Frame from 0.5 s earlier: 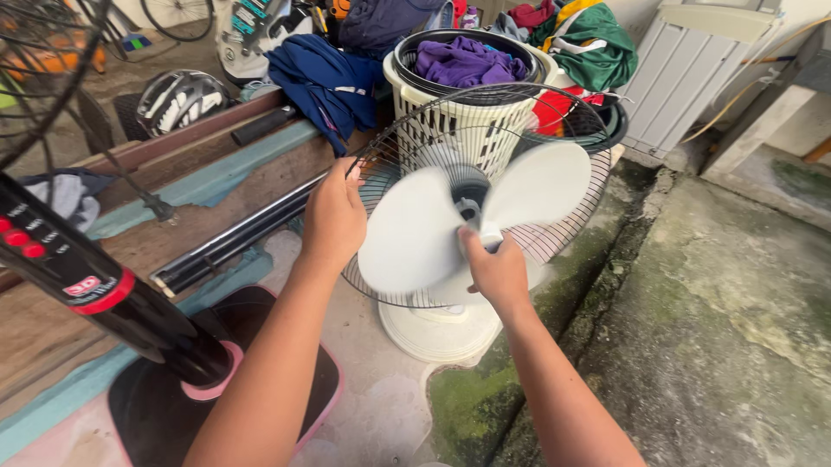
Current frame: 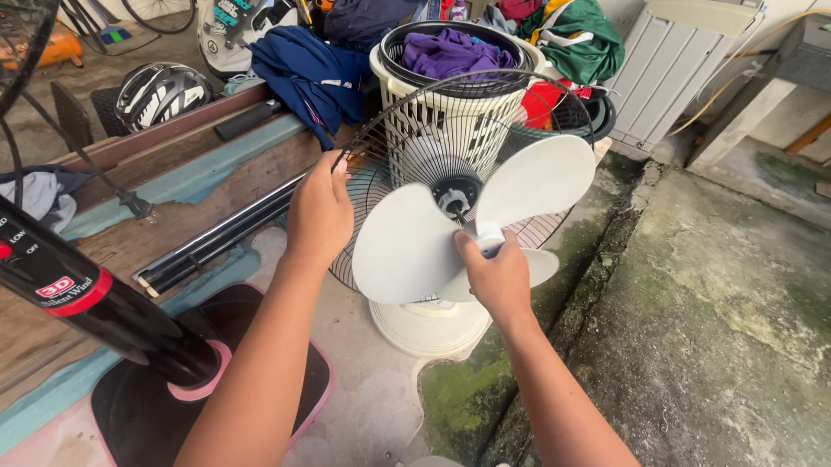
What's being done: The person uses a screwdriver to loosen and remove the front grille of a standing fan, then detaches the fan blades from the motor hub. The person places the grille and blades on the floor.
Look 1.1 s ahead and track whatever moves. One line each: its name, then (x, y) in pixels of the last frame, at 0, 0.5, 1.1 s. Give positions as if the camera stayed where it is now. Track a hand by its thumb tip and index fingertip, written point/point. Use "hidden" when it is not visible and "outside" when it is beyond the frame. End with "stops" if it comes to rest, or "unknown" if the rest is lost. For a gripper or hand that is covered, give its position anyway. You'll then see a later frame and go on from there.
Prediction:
white three-blade fan propeller: (473, 233) (482, 282) (452, 393)
left hand: (343, 163)/(349, 157) (333, 187)/(299, 159) outside/(377, 451)
right hand: (460, 236)/(483, 242) (470, 287)/(490, 290) (443, 402)/(467, 386)

